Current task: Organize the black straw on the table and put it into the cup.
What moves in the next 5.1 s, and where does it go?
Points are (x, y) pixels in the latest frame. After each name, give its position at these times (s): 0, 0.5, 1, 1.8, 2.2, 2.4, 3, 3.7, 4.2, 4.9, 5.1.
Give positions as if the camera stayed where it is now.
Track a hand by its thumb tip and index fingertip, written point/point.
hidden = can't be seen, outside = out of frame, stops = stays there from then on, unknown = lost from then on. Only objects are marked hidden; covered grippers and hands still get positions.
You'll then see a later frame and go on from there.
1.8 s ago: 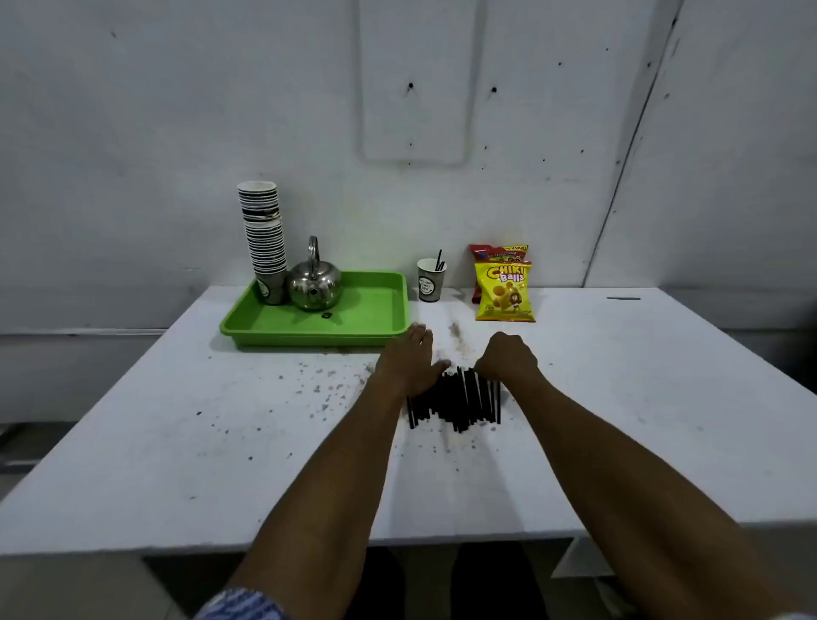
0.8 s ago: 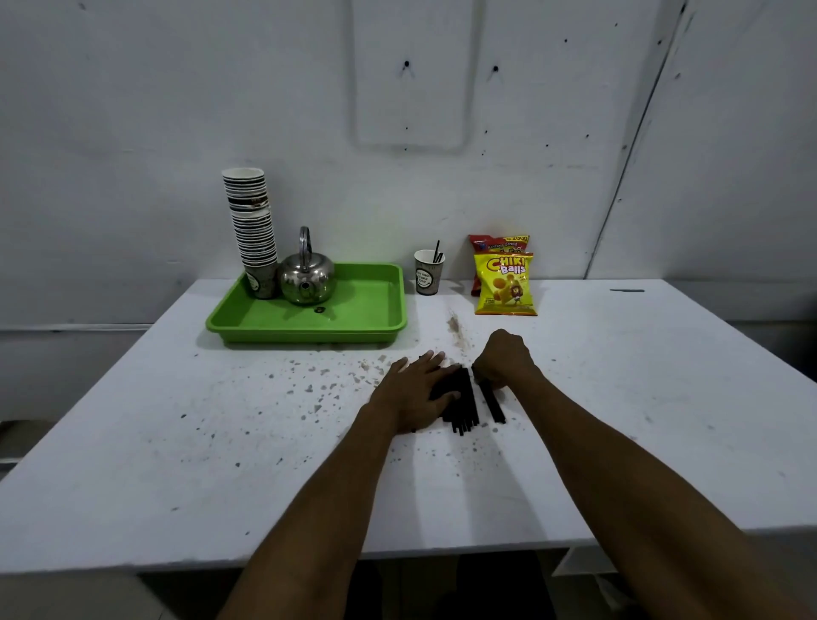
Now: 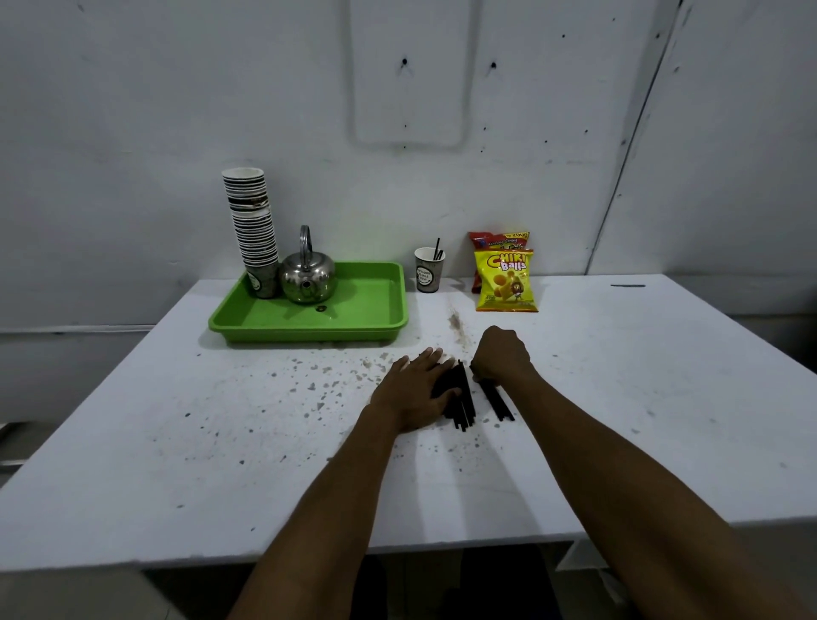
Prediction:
bunch of black straws: (494, 395) (497, 400) (502, 396) (508, 389) (493, 363) (502, 351) (503, 352) (499, 351) (499, 326) (448, 222) (443, 234)
left hand: (455, 388)/(451, 355) (455, 386)/(446, 353) (452, 383)/(440, 350) (448, 380)/(437, 349) (450, 379)/(436, 349) (451, 379)/(436, 347) (454, 383)/(440, 349) (456, 376)/(439, 345) (461, 347)/(448, 311) (443, 264)/(414, 232) (444, 270)/(418, 235)
right hand: (478, 373)/(484, 361) (481, 363)/(488, 350) (478, 370)/(483, 359) (476, 374)/(478, 366) (480, 361)/(487, 354) (485, 328)/(486, 330) (496, 309)/(497, 348) (501, 315)/(499, 346) (496, 303)/(497, 321) (442, 202)/(451, 219) (432, 218)/(443, 233)

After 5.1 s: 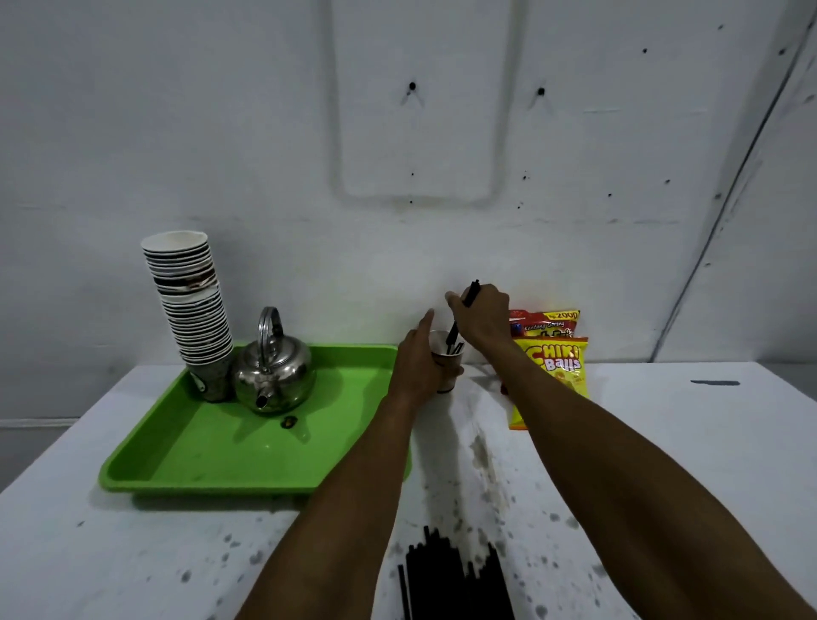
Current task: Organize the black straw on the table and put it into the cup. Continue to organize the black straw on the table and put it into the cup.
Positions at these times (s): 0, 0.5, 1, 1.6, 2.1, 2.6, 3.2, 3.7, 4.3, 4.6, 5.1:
bunch of black straws: (462, 316) (457, 333) (461, 344) stops
bunch of black straws: (493, 588) (493, 588) (493, 588) (493, 588) (493, 588) (495, 601) (516, 613) (518, 592) (521, 594) stops
left hand: (464, 367)/(427, 314) (460, 367)/(422, 309) (460, 398)/(412, 326) (466, 467)/(466, 421) (462, 523)/(455, 477) (464, 561)/(450, 528) (473, 604)/(452, 540) (471, 603)/(454, 543) (471, 606)/(453, 544) stops
right hand: (447, 293)/(463, 316) (443, 310)/(454, 317) (473, 316)/(481, 312) (486, 428)/(503, 423) (492, 495)/(509, 483) (480, 574)/(521, 563) outside/(528, 597) (523, 598)/(531, 560) (514, 619)/(522, 576) stops

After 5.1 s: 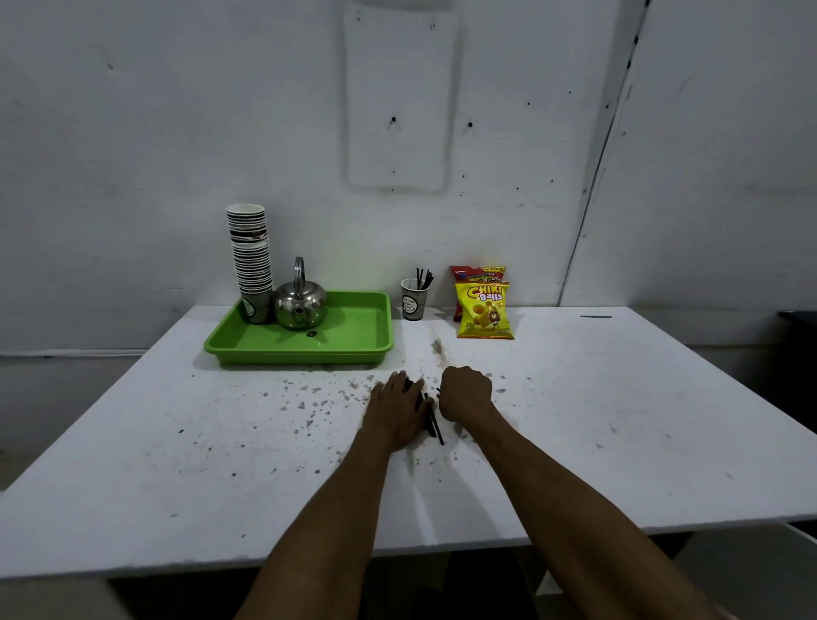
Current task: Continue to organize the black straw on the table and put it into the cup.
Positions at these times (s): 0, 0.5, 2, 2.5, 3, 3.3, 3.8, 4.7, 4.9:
bunch of black straws: (457, 399) (460, 396) (464, 370) (464, 366) (450, 270) (433, 253) (422, 267) (419, 272) (416, 271)
left hand: (426, 397)/(417, 378) (426, 397)/(418, 377) (426, 390)/(416, 372) (433, 382)/(422, 360) (424, 317)/(412, 290) (420, 297)/(394, 271) (424, 301)/(399, 269) (413, 318)/(398, 289) (412, 330)/(402, 303)
right hand: (446, 394)/(452, 383) (450, 383)/(463, 377) (458, 347)/(443, 383) (460, 345)/(461, 373) (435, 267)/(443, 280) (421, 248)/(430, 261) (411, 269)/(424, 273) (418, 268)/(422, 267) (418, 280)/(422, 280)

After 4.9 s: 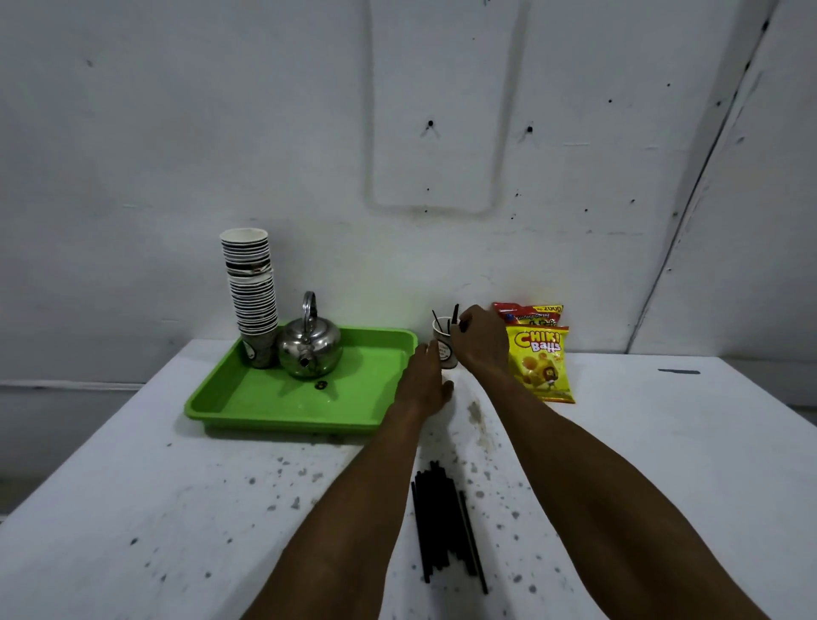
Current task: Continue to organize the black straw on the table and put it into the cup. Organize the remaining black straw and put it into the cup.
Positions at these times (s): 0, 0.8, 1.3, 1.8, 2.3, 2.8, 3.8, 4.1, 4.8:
bunch of black straws: (453, 523) (453, 523) (460, 507) (463, 498) (470, 500) (465, 485) (466, 485) (482, 471) (495, 437)
left hand: (444, 389)/(433, 351) (435, 484)/(437, 439) (436, 494)/(442, 461) (430, 488)/(427, 455) (424, 494)/(426, 451) (434, 497)/(426, 451) (422, 492)/(420, 446) (421, 492)/(419, 446) (447, 441)/(446, 410)
right hand: (454, 329)/(459, 328) (466, 462)/(480, 453) (467, 506)/(486, 508) (450, 478)/(474, 481) (456, 486)/(484, 462) (457, 469)/(471, 457) (461, 487)/(461, 470) (478, 465)/(489, 451) (491, 436)/(494, 427)

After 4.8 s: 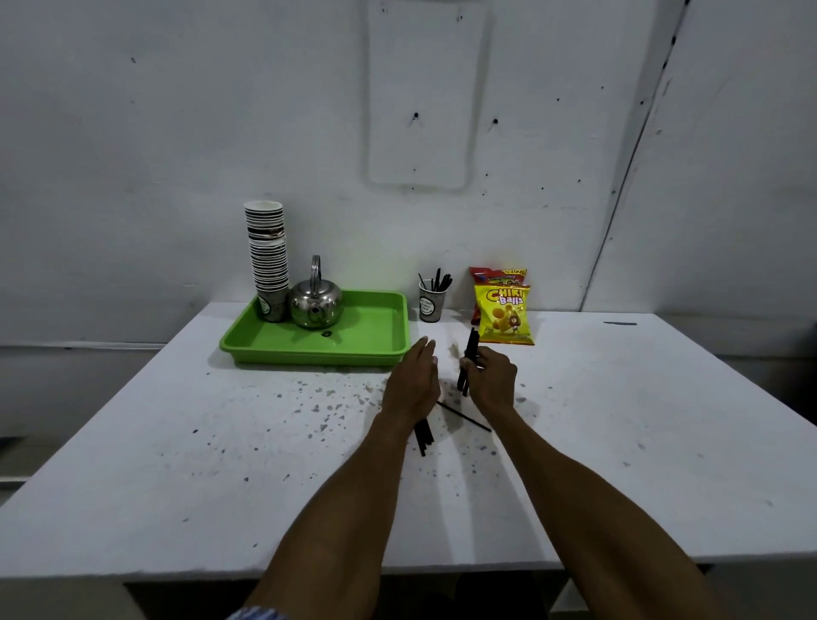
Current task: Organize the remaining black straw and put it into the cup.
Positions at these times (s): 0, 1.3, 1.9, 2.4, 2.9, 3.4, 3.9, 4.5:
bunch of black straws: (468, 362) (434, 283) stops
bunch of black straws: (423, 431) (423, 431) (423, 431) (423, 431) (420, 420) (435, 409) (439, 402) (443, 400)
left hand: (431, 358)/(430, 338) (442, 295)/(419, 266) (438, 330)/(421, 294) (411, 380)/(412, 346) (387, 410)/(387, 374) (393, 412)/(391, 401) (396, 413)/(392, 399) (395, 410)/(390, 390)
right hand: (465, 357)/(468, 351) (432, 265)/(438, 254) (447, 285)/(453, 275) (446, 405)/(459, 403) (408, 405)/(442, 407) (432, 398)/(440, 383) (434, 392)/(434, 383) (443, 392)/(443, 381)

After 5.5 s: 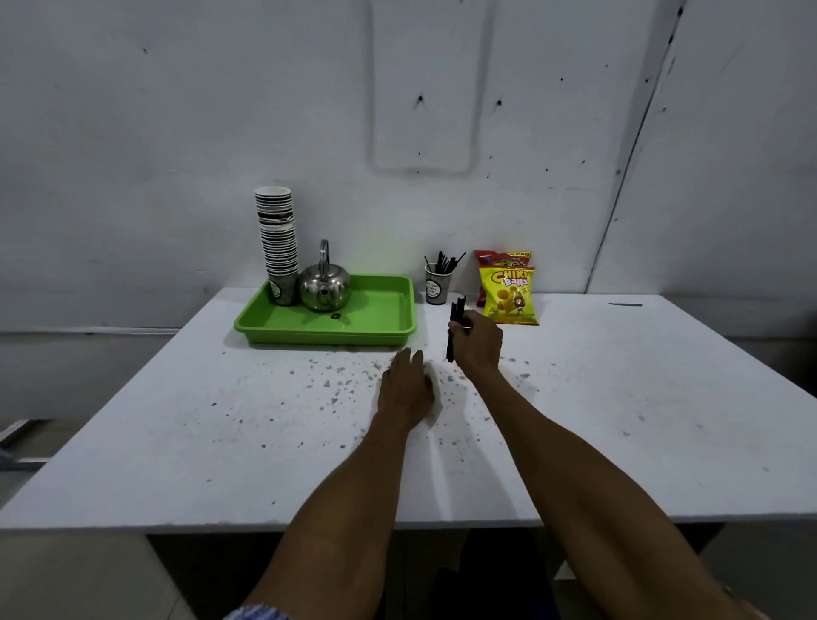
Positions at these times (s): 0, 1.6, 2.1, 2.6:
bunch of black straws: (456, 330) (447, 238) (440, 255) (439, 259)
left hand: (422, 378)/(416, 352) (444, 280)/(414, 246) unknown
right hand: (454, 327)/(454, 325) (446, 229)/(450, 226) (437, 243)/(443, 227) (440, 242)/(438, 237)

